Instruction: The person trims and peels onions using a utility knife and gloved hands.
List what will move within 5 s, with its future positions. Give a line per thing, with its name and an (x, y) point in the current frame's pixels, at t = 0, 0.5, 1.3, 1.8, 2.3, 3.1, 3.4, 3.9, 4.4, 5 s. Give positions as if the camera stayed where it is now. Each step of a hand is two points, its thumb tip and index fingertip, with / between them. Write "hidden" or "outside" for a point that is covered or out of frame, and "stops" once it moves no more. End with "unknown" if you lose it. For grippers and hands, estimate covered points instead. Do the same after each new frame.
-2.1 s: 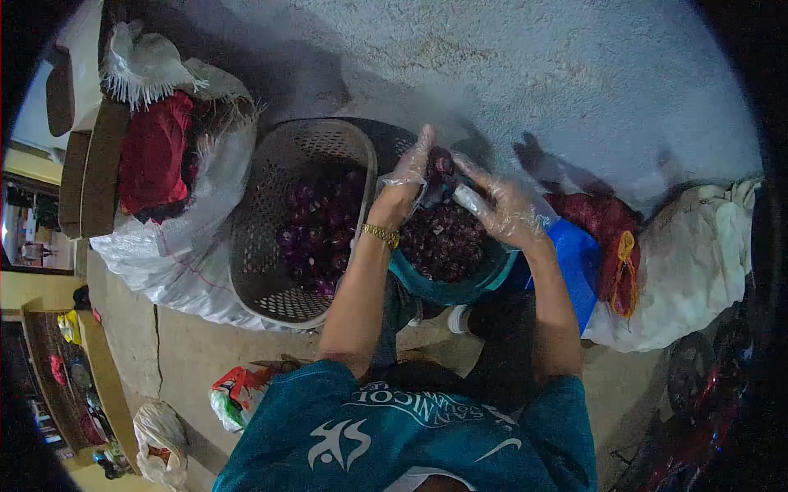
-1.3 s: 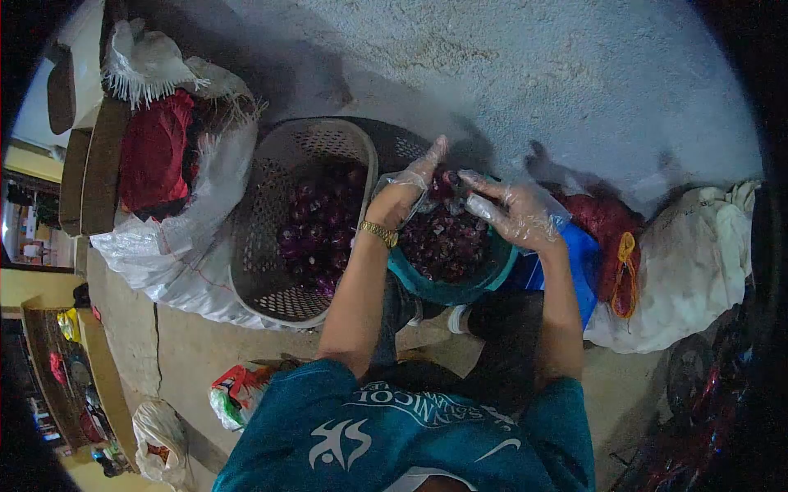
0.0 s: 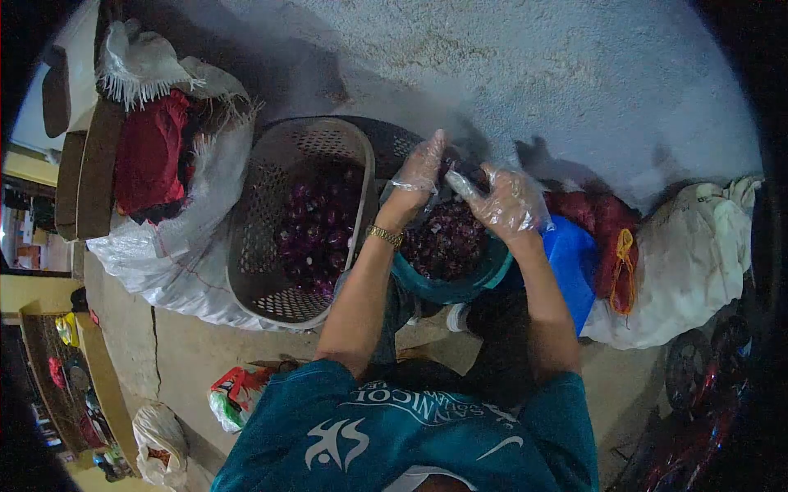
small dark purple onion: (446, 170) (447, 168) (437, 160) (434, 159) (429, 154) hidden hidden hidden hidden hidden
red utility knife: (474, 178) (477, 185) (481, 181) (484, 191) (502, 194) (488, 204) (469, 176) (459, 176) (468, 183) (470, 181)
red mesh sack with yellow drawstring: (605, 236) (605, 236) (605, 236) (605, 236) (605, 236) (605, 236) (605, 236) (596, 220) (591, 217) (587, 216)
left hand: (440, 136)/(451, 153) (445, 139)/(450, 155) (411, 119)/(451, 145) (410, 123)/(442, 143) (449, 152)/(443, 142) (497, 219)/(498, 212) (483, 202)/(492, 209) (474, 197)/(483, 202) (480, 197)/(492, 205) (484, 191)/(495, 206)
right hand: (456, 181)/(486, 173) (455, 189)/(486, 195) (469, 184)/(495, 189) (462, 205)/(495, 194) (498, 193)/(510, 191) (503, 190)/(508, 178) (615, 253)/(621, 254) (608, 257)/(612, 255) (609, 252)/(612, 251) (614, 253)/(617, 252)

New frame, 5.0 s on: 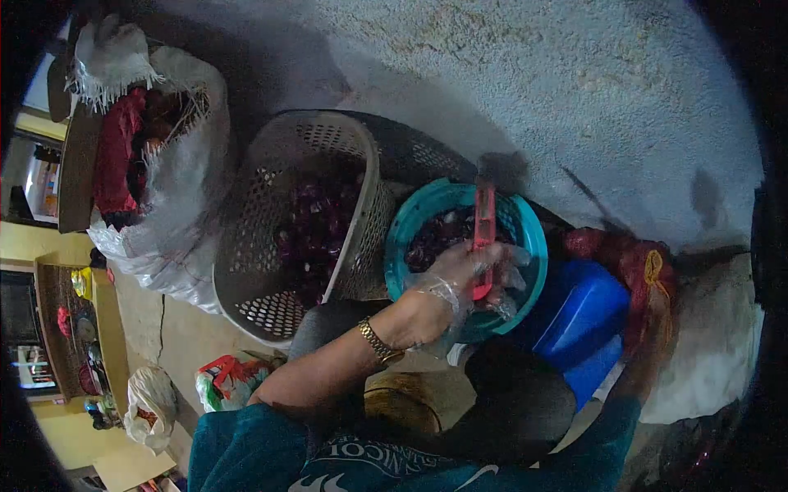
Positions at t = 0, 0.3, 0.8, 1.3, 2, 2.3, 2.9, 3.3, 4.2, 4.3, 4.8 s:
red utility knife: (484, 224) (483, 223) (488, 229) (490, 226) (409, 183) (418, 181) (415, 182) (415, 183) (500, 214) (510, 210) (500, 223)
red mesh sack with yellow drawstring: (630, 269) (629, 269) (637, 288) (643, 291) (518, 259) (567, 270) (600, 275) (575, 282) (578, 378) stops
left hand: (500, 243)/(515, 263) (497, 247)/(515, 259) (502, 257)/(513, 262) (506, 253)/(520, 263) (433, 204)/(460, 208) (443, 204)/(469, 209) (435, 198)/(453, 199) (437, 198)/(453, 201) (490, 253)/(496, 251) (497, 249)/(504, 241) (464, 227)/(483, 217)
right hand: (649, 315)/(653, 314) (653, 316)/(656, 316) (636, 345)/(640, 344) (685, 296)/(676, 280) (523, 194)/(523, 187) (619, 247)/(623, 257) (661, 285)/(652, 287) (623, 308)/(615, 330) (523, 255)/(522, 219) (532, 232)/(504, 214) (507, 197)/(471, 200)

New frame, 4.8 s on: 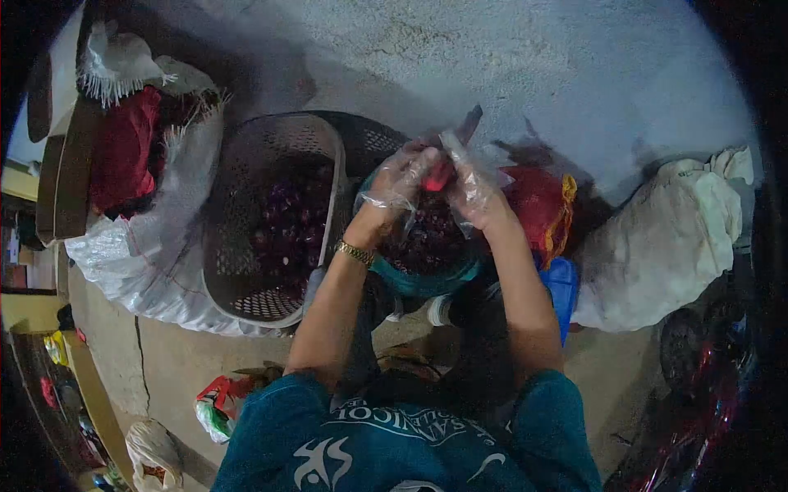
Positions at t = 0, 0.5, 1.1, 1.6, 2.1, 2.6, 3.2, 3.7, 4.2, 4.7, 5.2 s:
red utility knife: (452, 153) (468, 152) (456, 175) (454, 177) (468, 174) (456, 169) (447, 178) (441, 174) (441, 176) (437, 175) (449, 177)
large pinkish-red onion: (430, 153) (429, 149) (396, 166) (397, 163) (413, 152) (406, 148) (406, 148) (406, 148) (408, 150) (407, 149) (387, 144)
left hand: (430, 154)/(438, 155) (440, 165)/(419, 130) (409, 188)/(397, 158) (418, 188)/(401, 149) (432, 167)/(414, 143) (426, 170)/(401, 127) (424, 166)/(399, 129) (425, 165)/(399, 120) (425, 164)/(401, 130) (425, 163)/(403, 134) (407, 148)/(383, 136)
right hand: (453, 132)/(428, 145) (478, 128)/(447, 126) (439, 178)/(436, 182) (451, 171)/(451, 175) (468, 196)/(468, 181) (458, 197)/(470, 167) (450, 204)/(460, 176) (442, 202)/(455, 172) (443, 202)/(452, 177) (438, 200)/(448, 176) (447, 196)/(458, 180)

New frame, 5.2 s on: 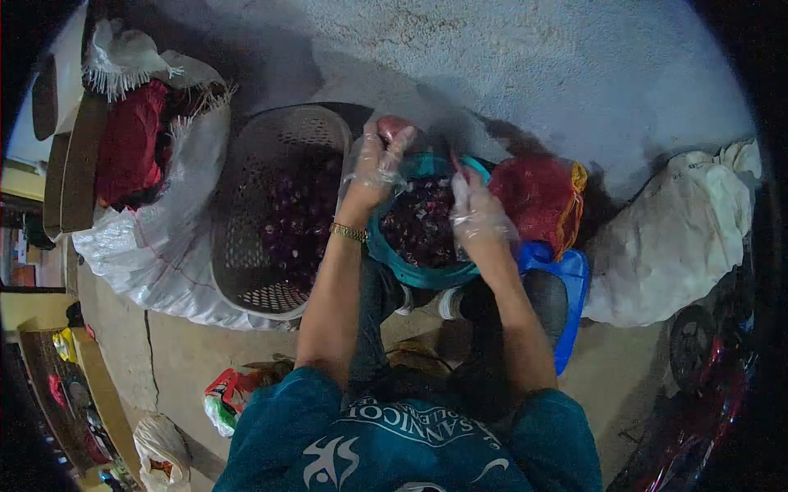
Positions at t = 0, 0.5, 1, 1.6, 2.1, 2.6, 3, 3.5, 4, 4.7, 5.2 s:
red utility knife: (458, 165) (478, 157) (475, 168) (464, 155) (462, 167) (471, 138) (470, 138) (471, 145) (462, 149) (457, 156) (458, 156)
large pinkish-red onion: (395, 132) (408, 139) (416, 137) (416, 147) (393, 137) (399, 138) (404, 141) (416, 144) (430, 149) stops
left hand: (415, 135)/(391, 125) (391, 111)/(411, 120) (386, 113)/(417, 118) (396, 119)/(427, 124) (367, 116)/(394, 113) (373, 118)/(399, 117) (378, 122)/(402, 119) (394, 117)/(420, 121) (412, 120)/(443, 131) (410, 128)/(429, 129) (414, 128)/(432, 131)
right hand: (457, 184)/(467, 168) (482, 159)/(475, 150) (475, 157)/(470, 152) (433, 167)/(454, 144) (471, 147)/(462, 149) (476, 131)/(459, 144) (470, 141)/(459, 150) (444, 148)/(469, 138) (427, 173)/(468, 142) (419, 177)/(455, 149) (423, 180)/(447, 150)

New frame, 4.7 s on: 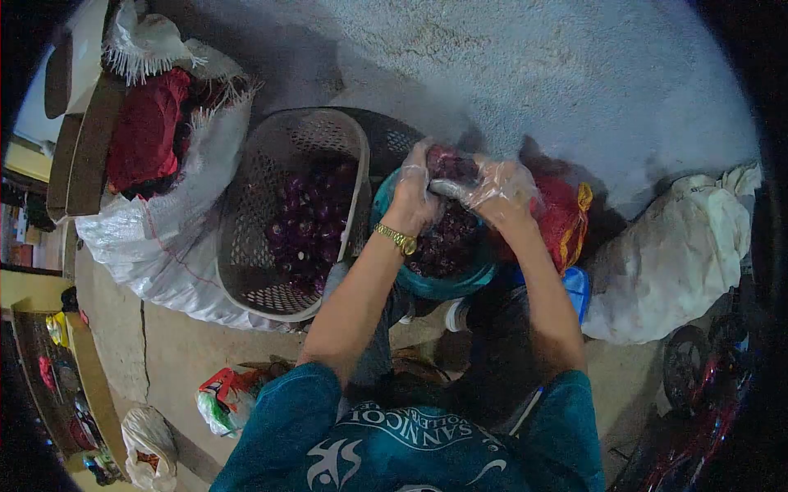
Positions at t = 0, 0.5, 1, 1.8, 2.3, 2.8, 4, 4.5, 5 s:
red utility knife: (475, 171) (476, 171) (471, 170) (476, 175) (458, 174) (465, 173) (472, 168) (458, 172) (474, 170)
large pinkish-red onion: (446, 166) (445, 165) (442, 165) (447, 169) (430, 166) (433, 165) (437, 160) (425, 159) (443, 161)
left hand: (431, 140)/(449, 142) (434, 140)/(451, 144) (421, 146)/(442, 145) (434, 141)/(452, 144) (416, 146)/(433, 144) (419, 145)/(440, 147) (441, 149)/(454, 142) (401, 136)/(422, 140) (425, 132)/(447, 138)
right hand: (437, 189)/(473, 164) (440, 192)/(465, 164) (438, 178)/(464, 162) (446, 195)/(478, 170) (429, 187)/(457, 174) (432, 190)/(457, 168) (442, 173)/(467, 166) (426, 181)/(461, 177) (442, 181)/(470, 172)

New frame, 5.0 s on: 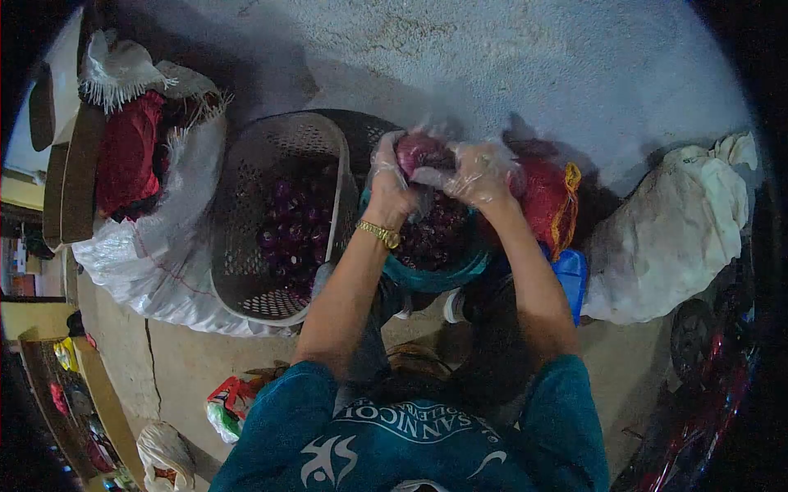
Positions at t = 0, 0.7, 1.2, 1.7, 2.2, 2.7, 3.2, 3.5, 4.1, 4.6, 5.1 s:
red utility knife: (449, 160) (452, 157) (435, 164) (451, 172) (465, 180) (441, 161) (436, 159) (448, 156) (445, 158) stops
large pinkish-red onion: (417, 154) (413, 151) (397, 150) (397, 145) (406, 146) (405, 155) (400, 154) (410, 156) (411, 157) (414, 163) (409, 157)
left hand: (396, 126)/(420, 130) (386, 127)/(417, 121) (371, 133)/(394, 132) (365, 122)/(389, 127) (379, 115)/(403, 118) (393, 130)/(410, 134) (378, 135)/(393, 134) (395, 134)/(417, 136) (392, 132)/(418, 131) (392, 136)/(420, 139) (387, 134)/(412, 140)
right hand: (417, 174)/(447, 162) (417, 156)/(441, 161) (403, 169)/(440, 170) (412, 161)/(416, 171) (417, 157)/(438, 164) (404, 178)/(435, 158) (401, 174)/(439, 162) (412, 178)/(448, 154) (413, 180)/(442, 146) (417, 187)/(444, 153) (414, 181)/(445, 163)

